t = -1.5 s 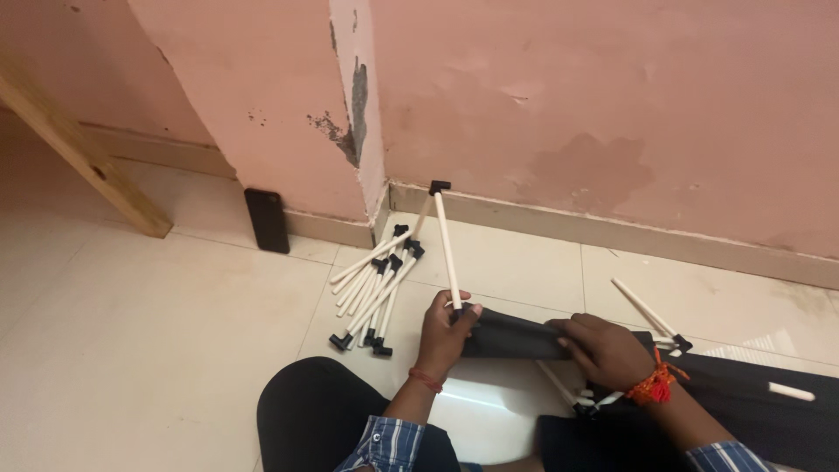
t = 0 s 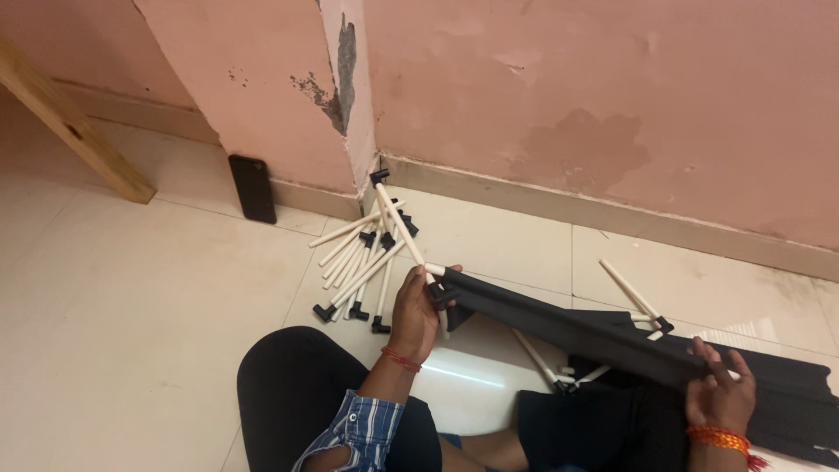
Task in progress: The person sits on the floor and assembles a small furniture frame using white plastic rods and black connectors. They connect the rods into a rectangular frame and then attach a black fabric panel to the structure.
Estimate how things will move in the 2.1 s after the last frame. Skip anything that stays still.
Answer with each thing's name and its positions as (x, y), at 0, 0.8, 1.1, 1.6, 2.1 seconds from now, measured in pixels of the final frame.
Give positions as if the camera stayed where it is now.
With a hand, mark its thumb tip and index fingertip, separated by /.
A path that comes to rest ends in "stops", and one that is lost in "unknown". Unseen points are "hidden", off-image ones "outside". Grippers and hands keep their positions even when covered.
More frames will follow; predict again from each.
white rod with black connectors at both ends: (408, 237) (399, 220) (401, 225) (437, 256) (445, 251)
black fabric panel with inserted rods: (583, 334) (586, 331) (583, 345) (578, 299) (582, 304)
left hand: (415, 266)/(438, 264) (424, 267)/(428, 262) (413, 266)/(424, 262) (444, 336)/(448, 304) (458, 238)/(468, 237)
right hand: (709, 356)/(737, 350) (708, 351)/(721, 346) (730, 362)/(743, 356) (724, 343)/(725, 340) (725, 349)/(729, 343)

